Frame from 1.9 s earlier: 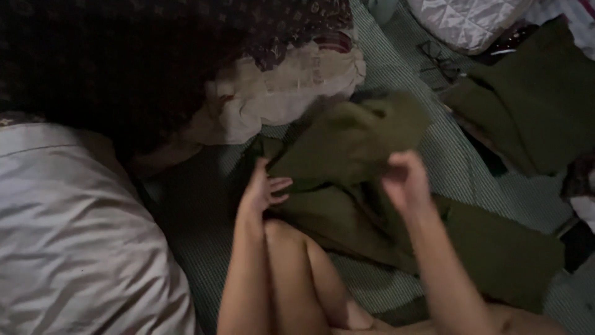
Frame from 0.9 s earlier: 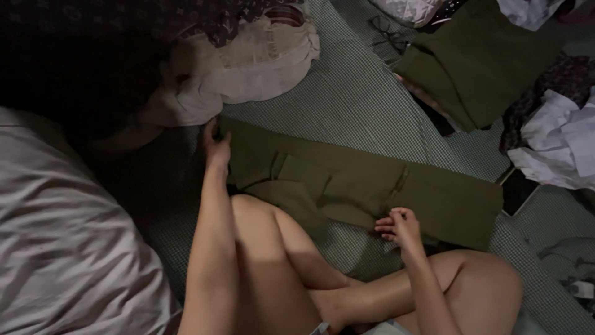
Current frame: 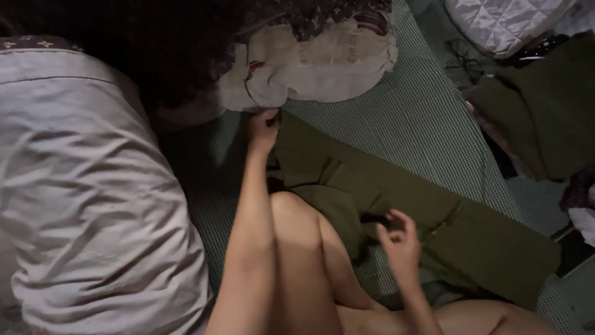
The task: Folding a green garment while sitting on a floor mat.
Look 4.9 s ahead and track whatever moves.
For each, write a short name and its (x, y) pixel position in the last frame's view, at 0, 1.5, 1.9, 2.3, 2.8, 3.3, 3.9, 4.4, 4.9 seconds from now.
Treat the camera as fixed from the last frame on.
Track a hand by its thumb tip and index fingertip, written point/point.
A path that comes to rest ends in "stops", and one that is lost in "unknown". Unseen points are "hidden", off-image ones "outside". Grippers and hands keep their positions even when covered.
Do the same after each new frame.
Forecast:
olive green buttoned shirt: (390, 200) (391, 211) (407, 223) (406, 217) (404, 216) (407, 216) (403, 215) (404, 217) (409, 226)
left hand: (278, 122)/(276, 109) (280, 110)/(282, 104) (328, 141)/(329, 138) (341, 146)/(331, 142) (335, 155)/(330, 147) (324, 149)/(322, 145) (319, 143)/(317, 141) (315, 145)/(312, 144) (355, 177)/(359, 154)
right hand: (381, 226)/(394, 212) outside (506, 294)/(527, 281) (499, 274)/(501, 270) (519, 263)/(516, 265) (523, 267)/(522, 270) (519, 268)/(526, 273) (510, 276)/(524, 276) (575, 303)/(579, 308)

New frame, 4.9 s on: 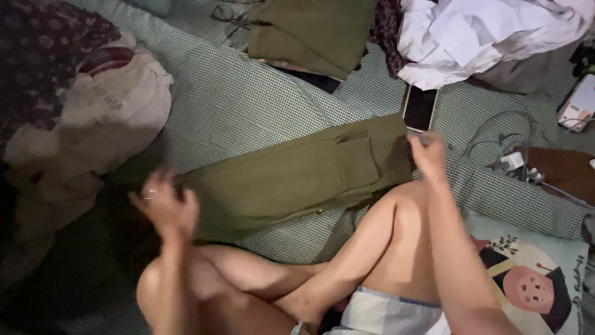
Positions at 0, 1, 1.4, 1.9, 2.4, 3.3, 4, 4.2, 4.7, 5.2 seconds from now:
olive green buttoned shirt: (284, 179) (259, 183) (227, 198) (228, 191) (223, 194) (259, 188) (263, 182) (254, 176) (245, 162) (251, 160)
left hand: (192, 193)/(175, 173) (335, 162)/(335, 150) (261, 174)/(283, 172) (282, 165)/(285, 160) (274, 167)/(274, 159) (316, 203)/(320, 201) (257, 196)/(261, 193) (241, 191)/(240, 190) (245, 183)/(249, 177) (303, 174)/(306, 176)
right hand: (412, 136)/(418, 136) (361, 146)/(366, 132) (280, 195)/(277, 176) (315, 183)/(312, 164) (358, 172)/(355, 158) (386, 145)/(380, 138) (365, 139)/(366, 131) (356, 133)/(357, 125) (357, 126)/(354, 121) (369, 149)/(368, 145)

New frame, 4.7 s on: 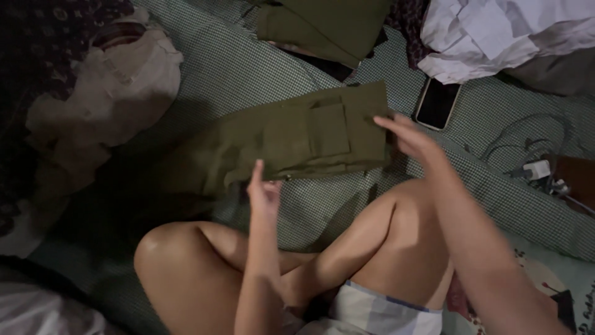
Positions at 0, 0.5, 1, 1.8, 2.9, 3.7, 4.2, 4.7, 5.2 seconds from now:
left hand: (259, 165)/(264, 159) (316, 162)/(320, 164) (346, 160)/(350, 161) (367, 162)/(369, 164) (351, 154)/(363, 160) (351, 148)/(358, 152) (356, 152)/(358, 151) stops
right hand: (378, 117)/(376, 111) (389, 143)/(388, 138) (390, 142)/(388, 140) (389, 133)/(392, 125) (382, 111)/(389, 116) (389, 129)/(393, 139) (396, 142)/(404, 141) (374, 98)/(381, 111) (376, 95)/(382, 98)

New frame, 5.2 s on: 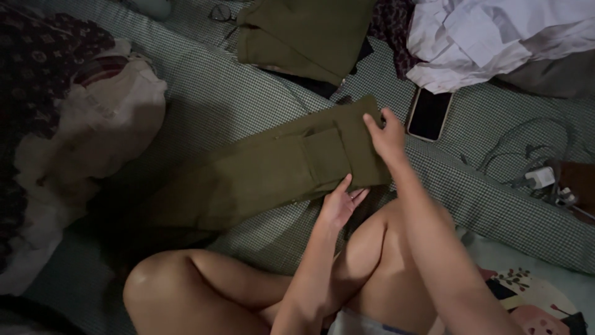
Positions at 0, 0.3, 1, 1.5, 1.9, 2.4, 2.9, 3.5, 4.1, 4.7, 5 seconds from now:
olive green buttoned shirt: (256, 175) (255, 177) (255, 175) (256, 174) (253, 174) (252, 177) (248, 178) (263, 186) (231, 204) (230, 200) (230, 198)
left hand: (349, 177)/(354, 171) (350, 176)/(353, 171) (351, 176)/(356, 170) (363, 174)/(367, 178) (350, 185)/(348, 182) (342, 175)/(330, 163) (342, 163)/(337, 157) (359, 161)/(347, 136) (244, 179)/(275, 172) (266, 182)/(272, 173) (257, 182)/(250, 167)
right hand: (364, 116)/(371, 117) (359, 97)/(373, 100) (394, 111)/(389, 122) (366, 120)/(381, 125) (367, 117)/(379, 119) (370, 120)/(378, 125) (364, 121)/(374, 125) (382, 111)/(397, 110) (254, 189)/(260, 175) (289, 185)/(289, 158) (292, 182)/(292, 159)

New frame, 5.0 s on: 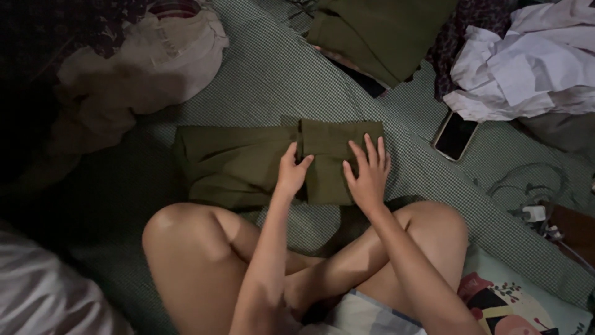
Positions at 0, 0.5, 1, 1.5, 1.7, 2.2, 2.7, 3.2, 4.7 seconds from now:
olive green buttoned shirt: (281, 164) (283, 165) (288, 164) (286, 163) (285, 162) (284, 160) (285, 163) (285, 162) (348, 158)
left hand: (310, 155)/(304, 141) (329, 174)/(328, 158) (343, 184)/(351, 168) (352, 178)/(344, 165) (334, 169)/(327, 151) (339, 188)/(327, 149) (347, 181)/(336, 153) (339, 175)/(329, 150) (395, 150)/(392, 134)
right hand: (344, 163)/(351, 142) (396, 163)/(409, 145) (373, 158)/(378, 147) (367, 161)/(369, 153) (362, 163)/(364, 156) (359, 162)/(360, 157) (373, 158)/(383, 146) (378, 151)/(381, 150) (410, 146)/(434, 130)

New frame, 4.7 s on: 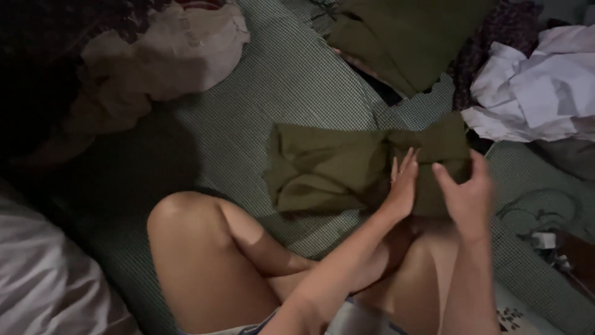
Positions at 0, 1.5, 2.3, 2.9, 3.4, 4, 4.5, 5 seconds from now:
olive green buttoned shirt: (367, 169) (331, 172) (330, 174) (331, 174) (333, 171) stops
left hand: (417, 166)/(415, 149) (295, 164)/(296, 161) (320, 198)/(297, 169) (293, 127)/(291, 124) (286, 140)/(272, 136) (296, 212)/(293, 172) (289, 207)/(290, 202) (298, 190)/(290, 186)
right hand: (435, 164)/(461, 150) (304, 210)/(302, 185) (374, 152)/(377, 135) (355, 127)/(361, 123) (387, 127)/(396, 126) (374, 205)/(377, 170) (391, 201)/(391, 192) (385, 200)/(402, 183)

